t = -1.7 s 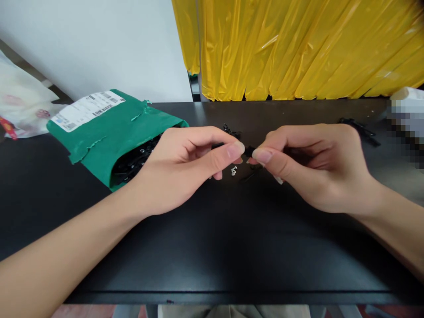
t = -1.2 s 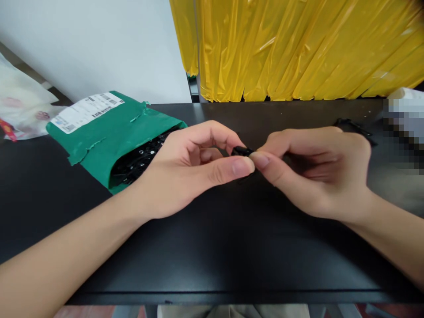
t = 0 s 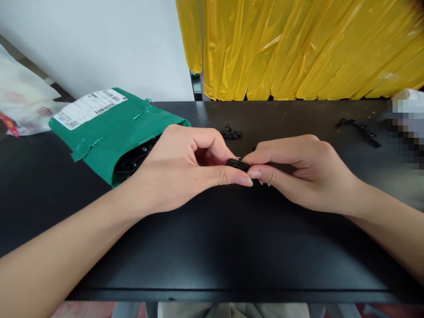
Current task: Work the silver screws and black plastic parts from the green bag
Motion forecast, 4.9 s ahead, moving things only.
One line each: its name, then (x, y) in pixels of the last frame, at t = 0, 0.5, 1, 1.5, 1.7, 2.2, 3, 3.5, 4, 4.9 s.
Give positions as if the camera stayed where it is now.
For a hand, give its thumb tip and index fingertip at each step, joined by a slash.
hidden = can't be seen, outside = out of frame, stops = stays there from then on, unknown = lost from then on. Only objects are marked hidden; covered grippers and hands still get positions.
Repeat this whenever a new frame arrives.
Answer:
black plastic clip with stem: (238, 165) (236, 159) (239, 157) (204, 106) (206, 116) (221, 129) (227, 139) (236, 148) (238, 151) (240, 152)
small silver nut: hidden hidden hidden (253, 157) (253, 157) (251, 158) (254, 141) hidden hidden hidden
left hand: (257, 180)/(226, 175) (252, 164)/(231, 167) (272, 173)/(236, 164) (219, 101)/(211, 108) (220, 111)/(216, 109) (228, 134)/(232, 125) (241, 148)/(233, 133) (249, 159)/(230, 145) (248, 158)/(228, 146) (250, 162)/(229, 148)
right hand: (243, 186)/(244, 188) (240, 175)/(248, 180) (239, 178)/(245, 179) (263, 114)/(259, 119) (249, 150)/(250, 154) (251, 156)/(253, 161) (248, 146)/(244, 141) (241, 155)/(241, 147) (242, 156)/(243, 150) (238, 165)/(236, 142)

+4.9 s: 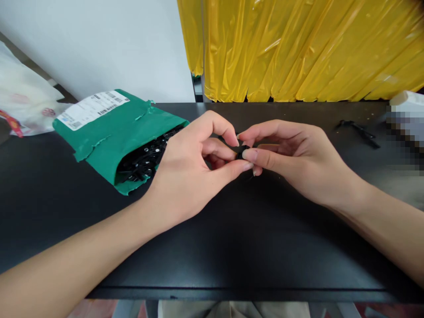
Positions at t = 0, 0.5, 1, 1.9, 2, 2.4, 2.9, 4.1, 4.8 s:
black plastic clip with stem: (242, 152) (247, 165) (255, 182) (230, 159) (229, 162) (231, 164) (232, 162) (235, 177) (237, 175)
small silver screw: (238, 158) (238, 158) (238, 158) (238, 158) (238, 158) (240, 161) (245, 164) hidden hidden
left hand: (252, 162)/(230, 148) (254, 177)/(237, 163) (270, 205)/(261, 184) (237, 166)/(234, 163) (238, 172)/(237, 165) (239, 178)/(234, 169) (244, 175)/(232, 169) (251, 198)/(240, 189) (247, 196)/(241, 184)
right hand: (239, 165)/(238, 142) (247, 183)/(245, 169) (258, 172)/(244, 182) (247, 155)/(230, 161) (248, 155)/(230, 162) (245, 154)/(239, 162) (249, 153)/(242, 161) (243, 171)/(238, 185) (252, 171)/(243, 194)

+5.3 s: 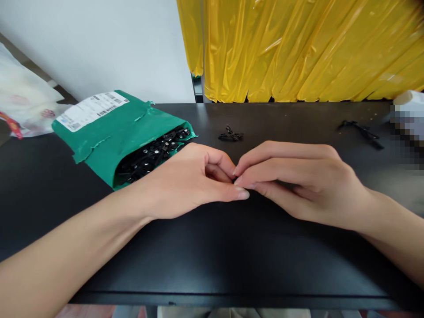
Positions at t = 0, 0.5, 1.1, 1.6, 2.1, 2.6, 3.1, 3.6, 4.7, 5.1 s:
black plastic clip with stem: (235, 180) (237, 176) (238, 185) (235, 185) (237, 183) (237, 187) (236, 185) (241, 190) stops
left hand: (245, 207)/(240, 194) (242, 203)/(241, 190) (241, 203)/(237, 194) (243, 206)/(238, 195) (243, 207)/(240, 195) (242, 213)/(239, 198) (240, 211)/(241, 198) (242, 213)/(239, 199) (246, 213)/(245, 199) (247, 215)/(245, 196)
right hand: (251, 183)/(239, 191) (254, 181)/(241, 193) (252, 185)/(238, 193) (251, 186)/(243, 192) (247, 191)/(237, 196) (246, 192)/(242, 193) (248, 188)/(241, 197) (248, 190)/(233, 192) (248, 194)/(237, 193) (248, 196)/(240, 191)

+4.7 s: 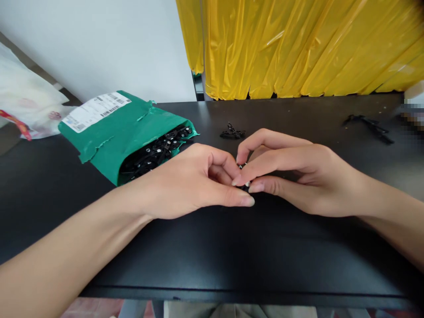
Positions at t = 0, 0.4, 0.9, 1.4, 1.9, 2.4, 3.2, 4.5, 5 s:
black plastic clip with stem: (244, 187) (244, 185) (252, 171) (251, 165) (254, 160) (257, 161) (261, 163) (263, 159) (264, 158)
small silver screw: (247, 184) (248, 182) hidden hidden hidden (252, 160) hidden hidden hidden
left hand: (248, 210)/(246, 195) (249, 212)/(246, 193) (258, 183)/(270, 187) (268, 189)/(254, 175) (265, 173)/(238, 151) (264, 163)/(256, 171) (279, 172)/(253, 171) (281, 169)/(258, 163) (281, 162)/(256, 160)
right hand: (249, 191)/(238, 190) (250, 193)/(241, 188) (255, 183)/(239, 174) (255, 180)/(243, 166) (254, 167)/(248, 156) (264, 173)/(250, 151) (266, 158)/(255, 158) (258, 152)/(258, 148) (260, 152)/(260, 148)

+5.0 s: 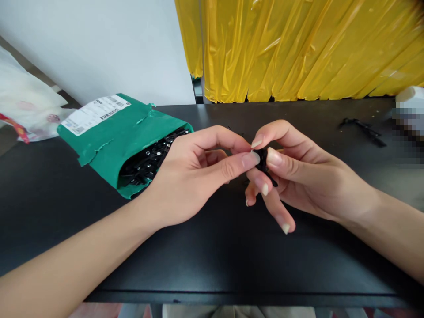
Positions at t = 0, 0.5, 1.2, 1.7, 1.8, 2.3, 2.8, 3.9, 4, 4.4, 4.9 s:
black plastic clip with stem: (262, 162) (263, 161) (260, 163) (260, 163) (260, 163) (262, 163) (262, 165) (263, 169) (264, 171) (264, 174) (268, 173)
left hand: (279, 166)/(254, 163) (280, 163)/(258, 163) (271, 158)/(251, 172) (280, 170)/(254, 167) (279, 170)/(255, 172) (269, 173)/(264, 174) (271, 171)/(260, 168) (275, 182)/(259, 175) (280, 183)/(263, 174) (274, 179)/(258, 176) (283, 177)/(265, 177)
right hand: (259, 155)/(258, 151) (260, 155)/(259, 154) (265, 153)/(256, 159) (263, 159)/(258, 159) (260, 158)/(260, 160) (265, 160)/(265, 160) (265, 161)/(264, 162) (268, 165)/(264, 167) (267, 165)/(266, 166) (269, 165)/(270, 172) (272, 168)/(270, 172)

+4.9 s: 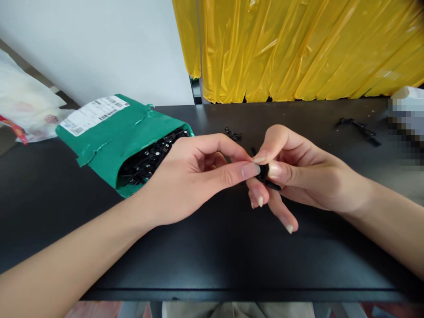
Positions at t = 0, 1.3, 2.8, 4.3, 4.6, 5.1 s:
black plastic clip with stem: (263, 172) (264, 174) (258, 163) (259, 168) (261, 172) (260, 164)
left hand: (277, 176)/(261, 176) (273, 178)/(255, 182) (279, 169)/(264, 173) (271, 173)/(252, 180) (281, 177)/(249, 181) (283, 149)/(264, 182)
right hand: (268, 167)/(266, 171) (270, 171)/(268, 172) (258, 157)/(255, 160) (255, 161)/(255, 158) (261, 164)/(259, 157) (256, 156)/(261, 149)

